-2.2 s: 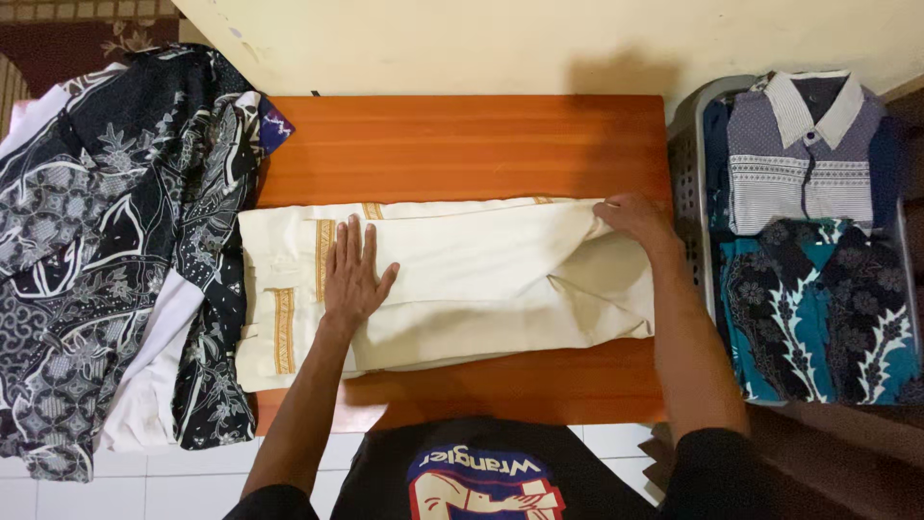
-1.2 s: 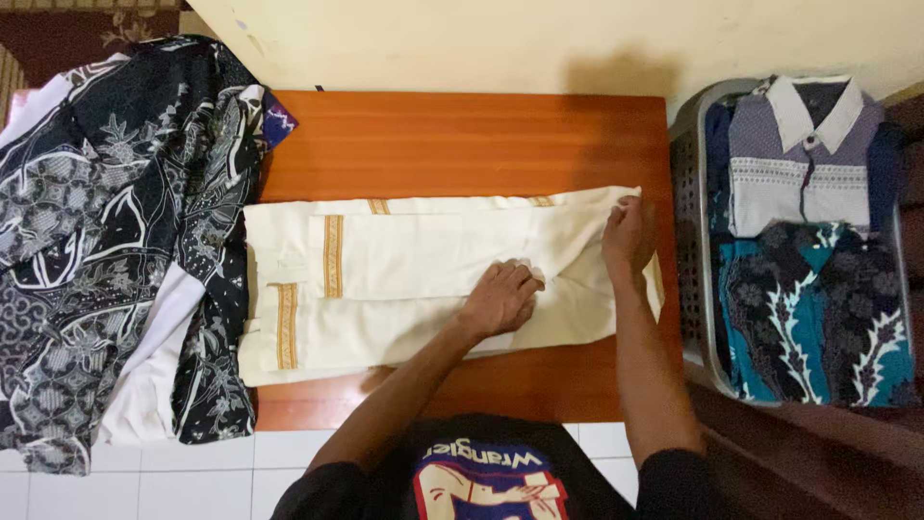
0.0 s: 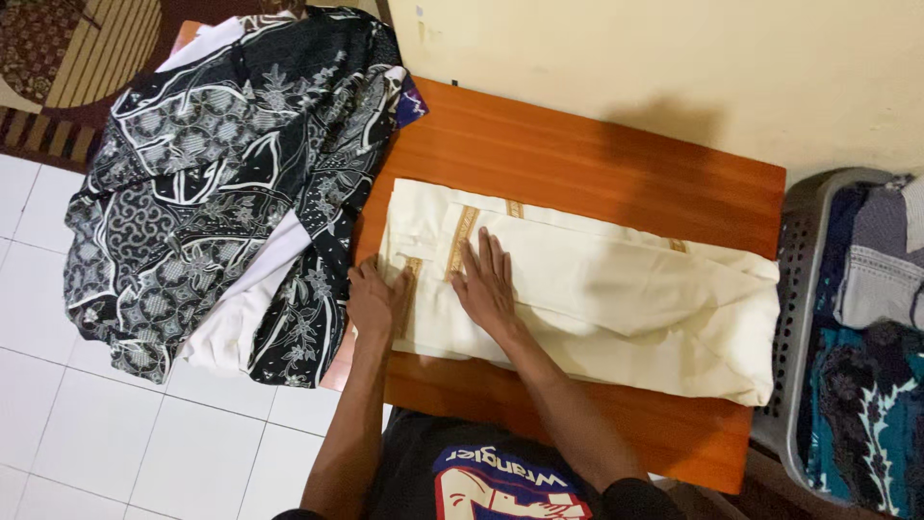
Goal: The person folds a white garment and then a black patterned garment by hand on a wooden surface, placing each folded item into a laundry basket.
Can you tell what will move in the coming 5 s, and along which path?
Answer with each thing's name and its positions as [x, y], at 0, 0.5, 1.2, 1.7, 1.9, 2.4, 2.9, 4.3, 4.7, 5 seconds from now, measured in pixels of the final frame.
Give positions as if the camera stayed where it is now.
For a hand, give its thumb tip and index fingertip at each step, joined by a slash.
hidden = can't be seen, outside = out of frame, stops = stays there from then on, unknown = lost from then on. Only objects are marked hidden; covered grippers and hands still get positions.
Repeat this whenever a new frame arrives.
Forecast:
cream-white shirt with gold trim: [577, 293] [571, 290] [552, 282] [614, 291] [614, 294] [620, 297] [615, 300] [579, 295] [603, 292] [625, 297]
left hand: [408, 273]/[373, 258] [403, 309]/[360, 282] [397, 291]/[382, 282] [582, 336]/[582, 310] [579, 342]/[584, 317] [590, 375]/[602, 352] [513, 360]/[521, 321] [505, 291]/[493, 269] [643, 354]/[644, 316] [648, 383]/[666, 348]
right hand: [452, 276]/[466, 241] [457, 223]/[457, 197] [449, 200]/[445, 189] [594, 210]/[587, 197] [610, 211]/[602, 214] [613, 242]/[621, 234] [600, 231]/[617, 206] [547, 270]/[554, 248] [645, 263]/[644, 249] [679, 288]/[689, 275]

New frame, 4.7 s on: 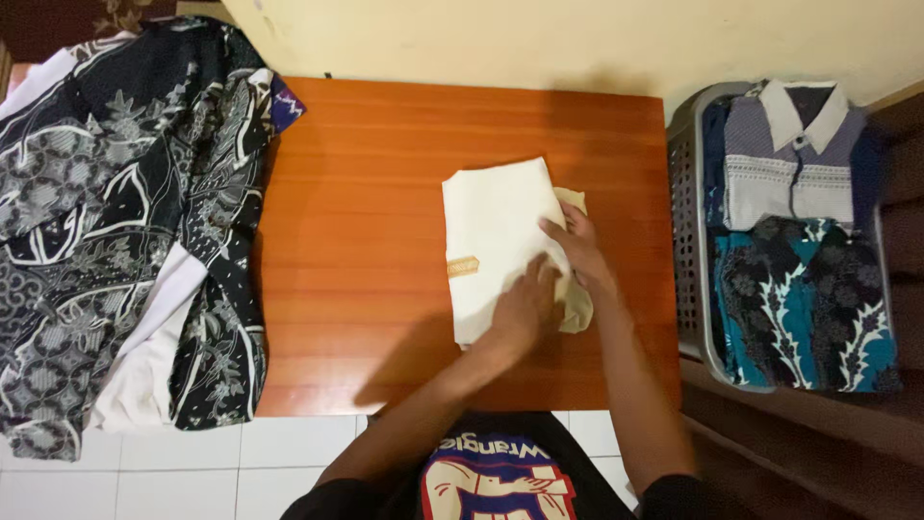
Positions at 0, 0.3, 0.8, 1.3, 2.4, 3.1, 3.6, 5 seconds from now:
cream-white shirt with gold trim: [510, 254] [536, 254] [542, 252] [548, 250] [547, 260] [498, 221] [486, 271] [479, 269]
left hand: [560, 304]/[554, 268] [572, 331]/[581, 293] [582, 343]/[604, 315] [565, 330]/[590, 315] [507, 267]/[480, 244] [511, 304]/[530, 275] [447, 306]/[434, 281] [410, 235]/[396, 239]
right hand: [547, 217]/[547, 204] [589, 234]/[597, 220] [591, 230]/[602, 211] [558, 241]/[581, 211] [543, 282]/[572, 261] [534, 265]/[514, 253] [582, 288]/[586, 282] [545, 229]/[549, 238]

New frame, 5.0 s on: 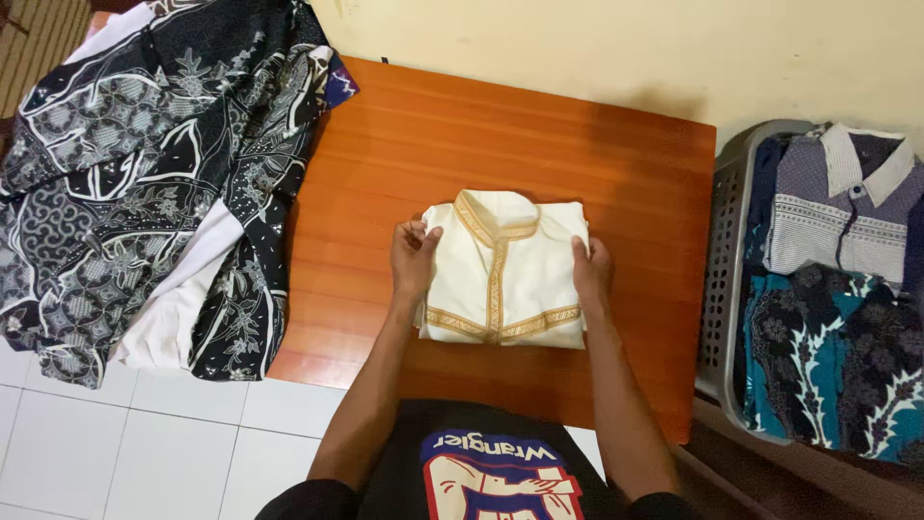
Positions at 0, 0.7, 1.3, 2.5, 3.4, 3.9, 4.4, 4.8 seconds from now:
cream-white shirt with gold trim: [504, 270] [500, 268] [503, 275] [535, 260] [873, 207] [910, 208] [889, 201] [889, 201]
black patterned batik shirt: [159, 188] [159, 188] [159, 188] [159, 188] [159, 188] [159, 188] [159, 188] [316, 140]
left hand: [439, 228]/[426, 231] [461, 245]/[442, 213] [448, 265]/[414, 236] [470, 241]/[461, 228] [762, 200]/[740, 163] [807, 246]/[809, 192] [593, 226]/[584, 195] [424, 138]/[400, 115]
right hand: [574, 238]/[577, 248] [539, 272]/[560, 246] [565, 277]/[602, 256] [607, 257]/[619, 250] outside [888, 230]/outside [646, 261]/[663, 238] [588, 277]/[604, 253]

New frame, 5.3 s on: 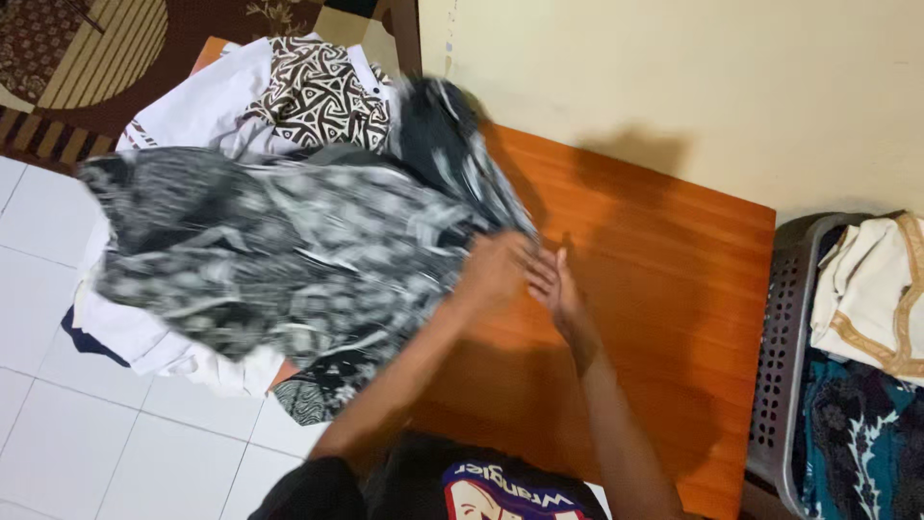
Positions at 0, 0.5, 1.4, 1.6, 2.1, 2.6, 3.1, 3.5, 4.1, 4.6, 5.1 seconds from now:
black patterned batik shirt: [318, 246] [536, 312] [542, 317] [523, 313] [530, 313] [540, 288] [542, 299] [538, 313] [530, 323] [524, 322] [519, 332]
left hand: [531, 266]/[541, 261] [462, 325]/[446, 280] [379, 210]/[371, 199] [462, 286]/[460, 265] [481, 254]/[476, 263] [562, 110]/[533, 108] [472, 317]/[482, 298] [470, 415]/[472, 389] [438, 311]/[438, 294] [404, 313]/[392, 316] [387, 272]/[385, 267]
right hand: [556, 262]/[535, 259] [721, 299]/[699, 295] [765, 279]/[745, 286] [680, 297]/[705, 296] [607, 337]/[621, 319] [643, 357]/[640, 358] [626, 402]/[644, 399] [589, 296]/[608, 274] [591, 371]/[601, 366] [551, 252]/[565, 227] [636, 284]/[640, 268]

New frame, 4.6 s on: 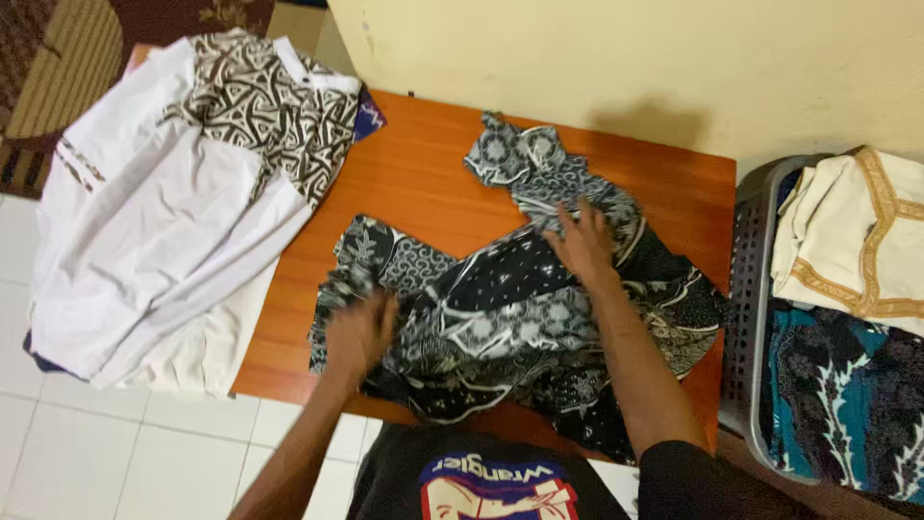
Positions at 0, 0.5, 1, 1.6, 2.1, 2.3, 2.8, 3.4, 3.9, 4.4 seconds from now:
black patterned batik shirt: [520, 306] [515, 317] [527, 282] [512, 272] [525, 272] [524, 272] [517, 257] [529, 265] [518, 252] [515, 258]
left hand: [396, 303]/[384, 305] [378, 262]/[376, 256] [384, 125]/[363, 100] [368, 322]/[349, 316] [292, 322]/[293, 318] [296, 316]/[295, 312] [290, 302]/[276, 307] [272, 308]/[275, 317] [315, 254]/[318, 259] [309, 319]/[303, 315]
right hand: [548, 234]/[562, 207] [636, 263]/[640, 246] [660, 202]/[690, 181] [611, 372]/[633, 364] [646, 416]/[661, 422] [695, 430]/[706, 426] [628, 385]/[687, 389] [896, 499]/[866, 472] [754, 247]/[744, 242] [649, 366]/[667, 370]

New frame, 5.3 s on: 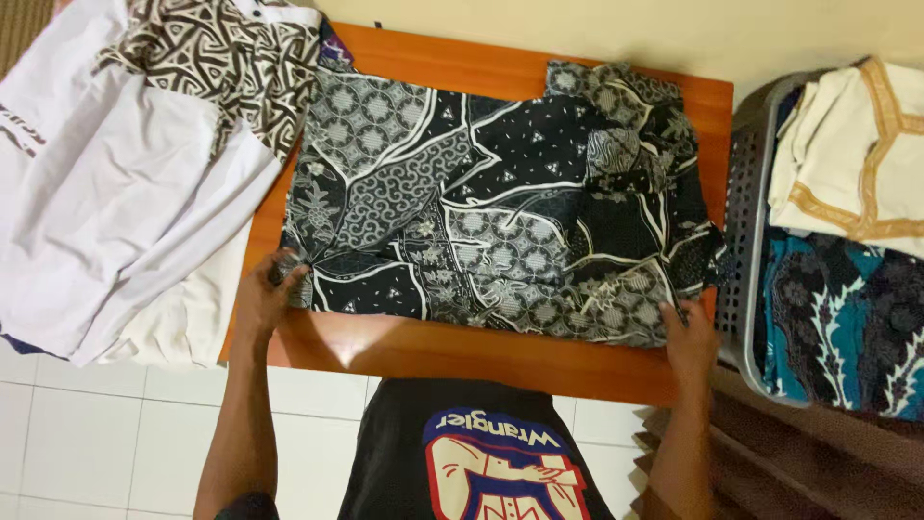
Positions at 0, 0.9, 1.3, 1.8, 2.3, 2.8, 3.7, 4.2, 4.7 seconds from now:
left hand: [300, 272]/[284, 260] [377, 175]/[356, 141] [348, 124]/[338, 105] [370, 113]/[332, 77] [371, 112]/[333, 77] [370, 114]/[331, 83] [523, 209]/[523, 206] [483, 193]/[495, 192] [464, 205]/[460, 184]
right hand: [662, 306]/[675, 309] [539, 267]/[562, 235] [589, 183]/[609, 155] [613, 114]/[648, 87] [650, 40]/[652, 45] outside [522, 279]/[519, 267] [621, 311]/[649, 289] [654, 311]/[676, 299]

